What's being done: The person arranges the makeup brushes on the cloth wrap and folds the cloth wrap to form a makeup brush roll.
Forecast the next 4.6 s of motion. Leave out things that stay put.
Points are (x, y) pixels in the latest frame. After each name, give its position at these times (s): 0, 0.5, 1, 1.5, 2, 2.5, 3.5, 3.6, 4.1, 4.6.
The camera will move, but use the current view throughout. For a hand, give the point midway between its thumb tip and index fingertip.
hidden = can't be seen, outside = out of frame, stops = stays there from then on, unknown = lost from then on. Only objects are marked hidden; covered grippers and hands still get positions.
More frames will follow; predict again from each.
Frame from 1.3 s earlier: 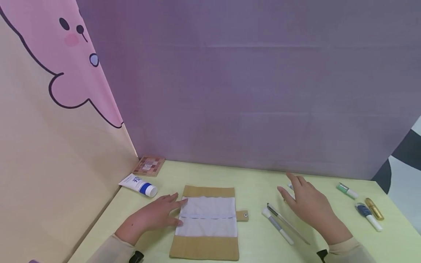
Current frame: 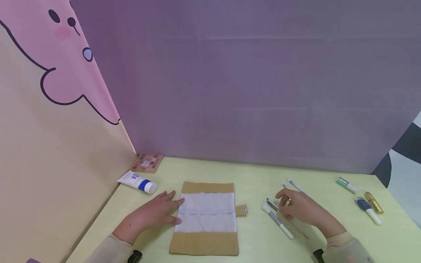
thin white makeup brush: (287, 217) (286, 217) (285, 217) (286, 217) (283, 204) (247, 188) (196, 187) (192, 187) (190, 188) (187, 199)
right hand: (269, 202) (272, 207) (272, 208) (271, 209) (264, 190) (236, 175) (192, 173) (189, 173) (187, 175) (182, 183)

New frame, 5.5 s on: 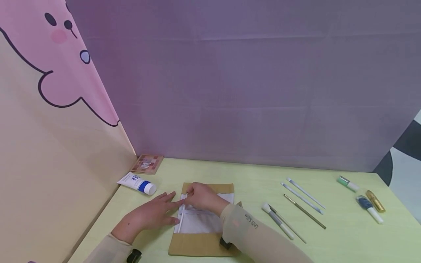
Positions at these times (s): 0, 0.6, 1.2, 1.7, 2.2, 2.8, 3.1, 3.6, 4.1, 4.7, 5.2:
slim beige brush with dark tip: (287, 224) (287, 224) (287, 224) (287, 224) (287, 224) (287, 224) (285, 221) (286, 221) (286, 220) (286, 214) (276, 199)
right hand: (180, 198) (181, 193) (219, 176) (256, 187) (271, 205) (271, 210) (269, 211) (269, 209) (269, 207) (268, 202) (262, 188)

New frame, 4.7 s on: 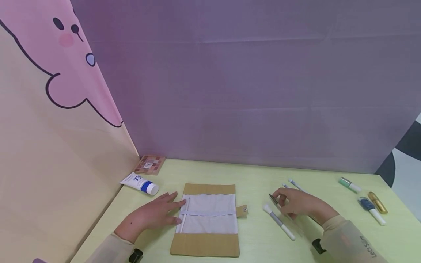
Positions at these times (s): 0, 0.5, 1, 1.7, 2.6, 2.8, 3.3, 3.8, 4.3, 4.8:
slim beige brush with dark tip: (287, 215) (277, 199) (251, 186) (215, 183) (197, 193) (196, 197) (195, 205) (195, 213) (195, 218) (195, 217)
right hand: (269, 203) (263, 188) (243, 174) (210, 171) (192, 181) (191, 184) (188, 192) (188, 199) (191, 197) (208, 181)

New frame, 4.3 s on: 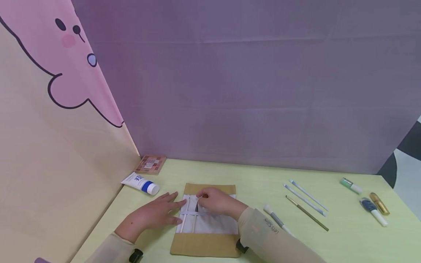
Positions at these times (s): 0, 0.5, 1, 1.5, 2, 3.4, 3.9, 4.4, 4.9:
thick white and grey makeup brush: (280, 222) (280, 222) (280, 222) (280, 222) (280, 222) (272, 207) (243, 193) (222, 184) (208, 190)
right hand: (191, 197) (208, 181) (241, 177) (261, 191) (267, 209) (258, 199) (233, 188) (215, 178) (202, 183)

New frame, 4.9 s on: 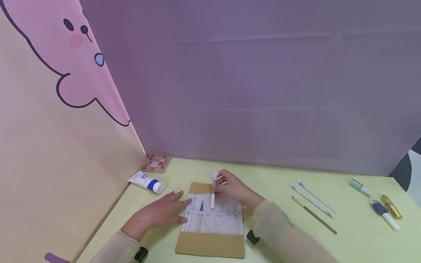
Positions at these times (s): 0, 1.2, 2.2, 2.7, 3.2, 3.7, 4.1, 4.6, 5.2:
thick white and grey makeup brush: (214, 190) (210, 203) (209, 216) (209, 219) stops
right hand: (208, 182) (201, 191) (203, 201) (203, 204) (204, 196) (230, 181) (260, 171) (284, 181) (294, 201)

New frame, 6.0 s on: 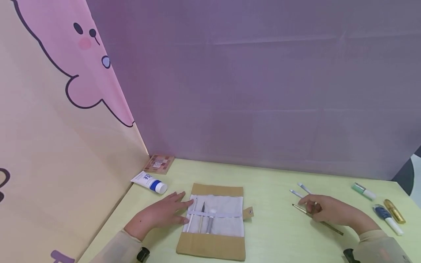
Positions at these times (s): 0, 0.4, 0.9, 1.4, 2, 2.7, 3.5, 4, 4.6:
thin gold makeup brush: (318, 219) (316, 218) (313, 214) (293, 198) (262, 188) (232, 188) (225, 192) (224, 197) (223, 206)
right hand: (296, 209) (297, 211) (294, 205) (278, 188) (253, 178) (225, 177) (217, 179) (216, 181) (218, 187)

